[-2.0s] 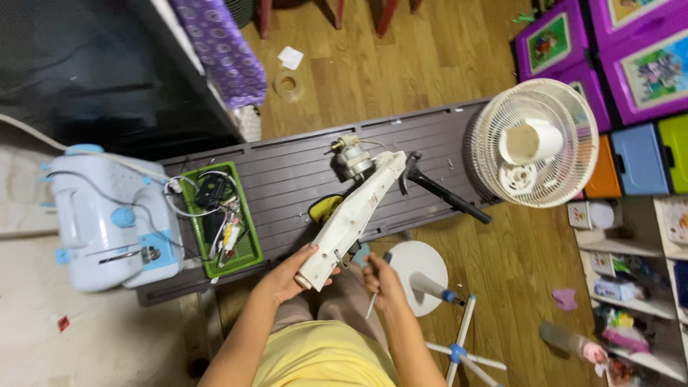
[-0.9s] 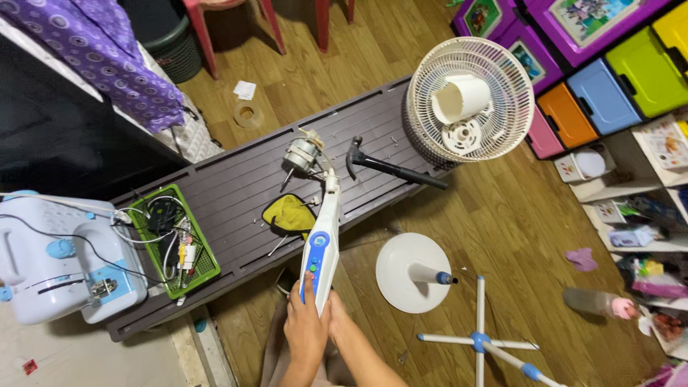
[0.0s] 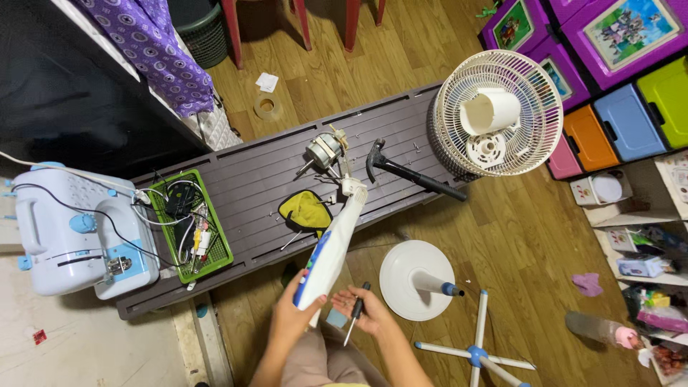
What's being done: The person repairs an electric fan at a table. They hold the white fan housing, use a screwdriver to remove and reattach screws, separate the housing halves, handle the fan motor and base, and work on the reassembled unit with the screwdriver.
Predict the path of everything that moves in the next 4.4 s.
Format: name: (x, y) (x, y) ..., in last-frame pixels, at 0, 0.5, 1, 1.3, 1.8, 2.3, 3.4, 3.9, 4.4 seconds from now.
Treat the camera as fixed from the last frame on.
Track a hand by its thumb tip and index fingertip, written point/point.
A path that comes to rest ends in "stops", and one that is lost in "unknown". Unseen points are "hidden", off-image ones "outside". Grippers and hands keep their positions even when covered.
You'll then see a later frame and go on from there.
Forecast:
white plastic fan housing: (332, 249) (285, 249) (282, 237) (270, 229) (263, 227) (257, 218) (281, 225) (282, 227) (274, 224)
black-handled screwdriver: (357, 310) (314, 232) (250, 182) (248, 183) (230, 161) (325, 211) (316, 233) (315, 236) (294, 246)
metal fan motor: (325, 151) (308, 142) (300, 134) (293, 129) (295, 131) (296, 132) stops
left hand: (323, 299)/(304, 272) (255, 273)/(265, 257) (248, 272)/(258, 259) (229, 263)/(251, 254) (222, 257)/(251, 261) (210, 244)/(237, 246) (242, 256)/(264, 260) (243, 263)/(267, 268) (234, 256)/(258, 260)
right hand: (350, 285)/(340, 292) (298, 208)/(285, 222) (232, 182)/(234, 189) (236, 181)/(244, 188) (223, 163)/(222, 159) (320, 198)/(314, 196) (306, 234)/(300, 230) (305, 236)/(299, 231) (288, 251)/(277, 234)

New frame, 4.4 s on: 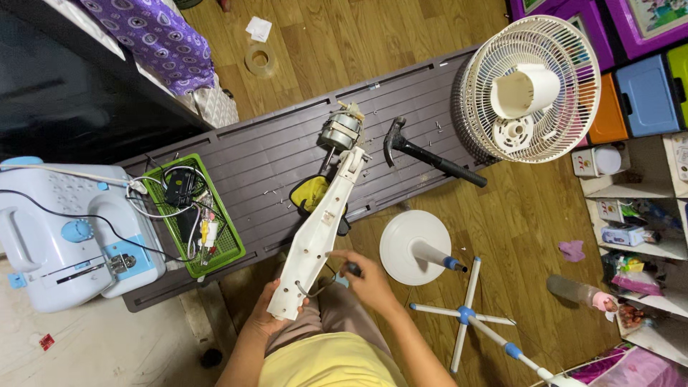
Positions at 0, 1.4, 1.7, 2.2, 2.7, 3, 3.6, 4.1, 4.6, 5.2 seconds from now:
white plastic fan housing: (317, 234) (317, 227) (344, 224) (393, 232) (410, 226) (409, 222) (405, 218) (365, 210) (340, 208) (348, 213)
black-handled screwdriver: (350, 270) (336, 236) (359, 234) (417, 258) (439, 250) (436, 246) (432, 241) (375, 253) (355, 259) (373, 243)
yellow and grey cloth: (311, 193) (311, 193) (311, 193) (311, 193) (327, 204) (341, 201) (286, 148) (299, 147) (305, 143) (305, 143)
left hand: (278, 275)/(302, 274) (277, 262)/(302, 268) (313, 277)/(327, 270) (393, 281)/(383, 261) (329, 227)/(334, 206) (329, 206)/(327, 197) (283, 153)/(277, 148) (314, 167)/(308, 150) (325, 168)/(337, 169) (338, 184)/(356, 186)
right hand: (345, 275)/(331, 255) (319, 230)/(330, 226) (334, 230)/(361, 216) (396, 257)/(398, 245) (417, 247)/(422, 256) (415, 244)/(417, 251) (410, 239)/(412, 244) (351, 248)/(382, 242) (333, 255)/(363, 248) (353, 243)/(372, 246)

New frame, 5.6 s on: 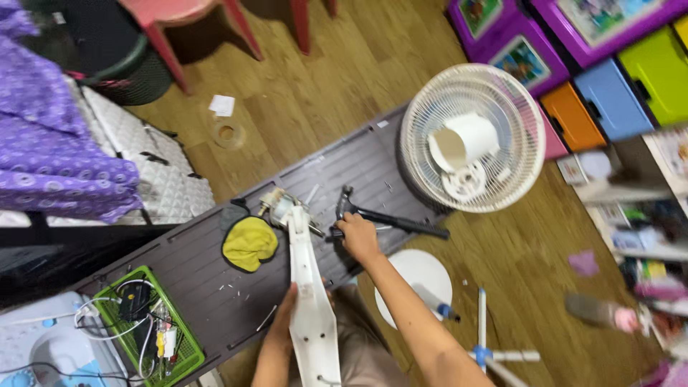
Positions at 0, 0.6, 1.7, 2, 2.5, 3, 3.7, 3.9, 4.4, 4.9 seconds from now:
white plastic fan housing: (310, 301) (323, 290) (308, 305) (311, 314) (313, 322) (312, 331) (323, 316) (326, 309) (336, 305) (338, 311)
black-handled screwdriver: (349, 232) (337, 208) (263, 297) (298, 304) (362, 319) (345, 358) (405, 244) (406, 237) (398, 225) (281, 262)
left hand: (293, 286)/(322, 283) (306, 277)/(335, 271) (294, 286)/(323, 285) (295, 292)/(325, 289) (296, 300)/(325, 302) (294, 303)/(326, 301) (301, 297)/(333, 295) (307, 293)/(339, 293) (315, 289)/(346, 289) (317, 287)/(342, 287)
right hand: (345, 236)/(338, 225) (334, 208)/(325, 201) (260, 306)/(244, 296) (305, 316)/(302, 299) (352, 318)/(350, 313) (326, 354)/(337, 346) (406, 250)/(405, 229) (406, 235)/(402, 218) (391, 221)/(399, 216) (274, 274)/(281, 261)

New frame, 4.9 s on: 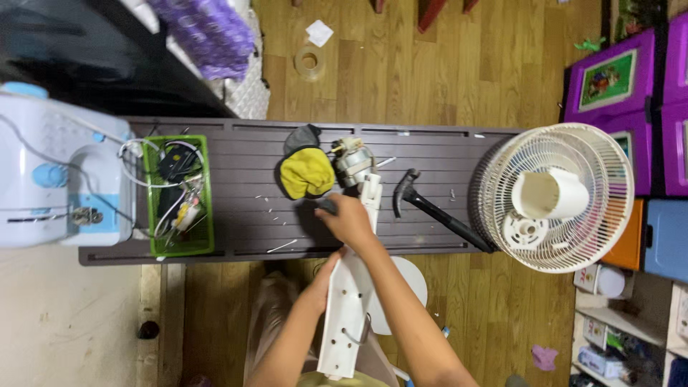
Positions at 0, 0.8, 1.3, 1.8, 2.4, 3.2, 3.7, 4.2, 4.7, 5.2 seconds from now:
white plastic fan housing: (350, 279) (344, 272) (337, 279) (340, 277) (351, 292) (351, 311) (356, 303) (355, 307) (359, 309) (344, 300)
black-handled screwdriver: (328, 206) (274, 217) (371, 209) (426, 227) (436, 324) outside outside outside outside outside
metal fan motor: (354, 162) (354, 162) (354, 162) (354, 162) (354, 162) (342, 189) stops
left hand: (344, 248)/(364, 260) (332, 250)/(347, 250) (330, 250)/(351, 261) (332, 250)/(358, 261) (332, 281)/(368, 290) (333, 294)/(369, 304) (332, 288)/(374, 298) (334, 291)/(374, 306) (332, 290)/(372, 304) (321, 287)/(357, 300)
right hand: (318, 213)/(328, 206) (268, 222)/(284, 218) (353, 205)/(355, 208) (412, 218)/(415, 224) (462, 306)/(433, 308) outside outside outside outside outside

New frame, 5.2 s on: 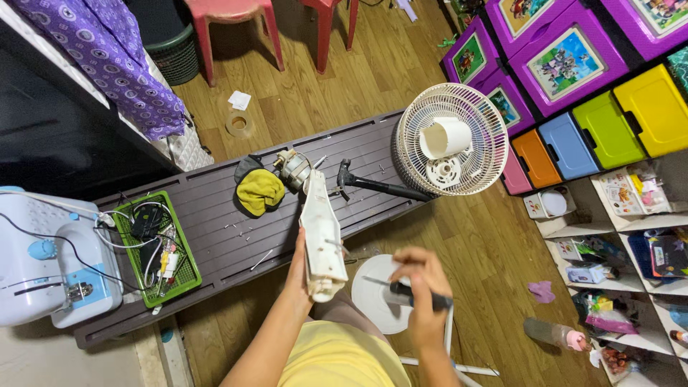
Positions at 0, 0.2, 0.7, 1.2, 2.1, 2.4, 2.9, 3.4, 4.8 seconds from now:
white plastic fan housing: (321, 232) (316, 236) (313, 241) (319, 243) (337, 237) (337, 238) (323, 242) (323, 251) (338, 254)
black-handled screwdriver: (409, 292) (369, 260) (326, 296) (336, 309) (383, 291) (383, 294) (355, 297) (341, 202) (348, 203)
left hand: (300, 227)/(332, 231) (295, 236)/(326, 237) (296, 246)/(325, 252) (307, 248)/(333, 258) (336, 238)/(342, 243) (337, 240)/(340, 246) (323, 252)/(339, 263) (323, 264)/(325, 260) (344, 267)/(329, 261)
right hand: (412, 275)/(397, 275) (353, 257)/(351, 247) (307, 305)/(316, 275) (333, 297)/(330, 272) (373, 271)/(373, 259) (376, 275)/(375, 262) (341, 297)/(346, 277) (323, 199)/(336, 216) (338, 201)/(342, 215)

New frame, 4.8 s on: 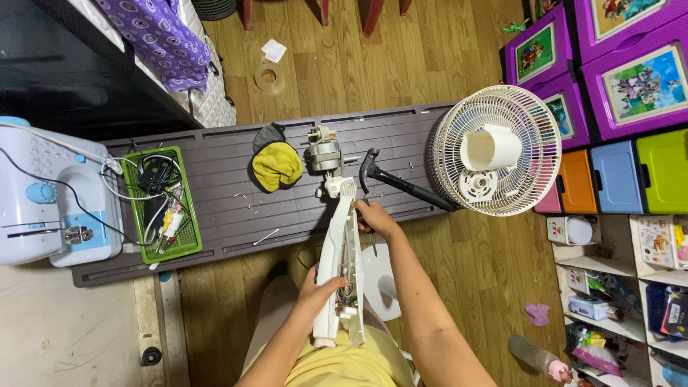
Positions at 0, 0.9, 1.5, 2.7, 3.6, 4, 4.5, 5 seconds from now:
black-handled screwdriver: (363, 206) (362, 198) (358, 204) (363, 237) (358, 237) stops
left hand: (345, 281)/(331, 266) (345, 280)/(336, 265) (342, 279)/(336, 270) (326, 268)/(316, 254) (326, 276)/(324, 267) (323, 273)/(324, 267) (320, 265)/(325, 264) (328, 264)/(327, 267)
right hand: (353, 202)/(355, 218) (350, 201)/(358, 216) (345, 203)/(353, 214) (348, 239)/(352, 244) (345, 237)/(353, 250) (344, 237)/(352, 250) stops

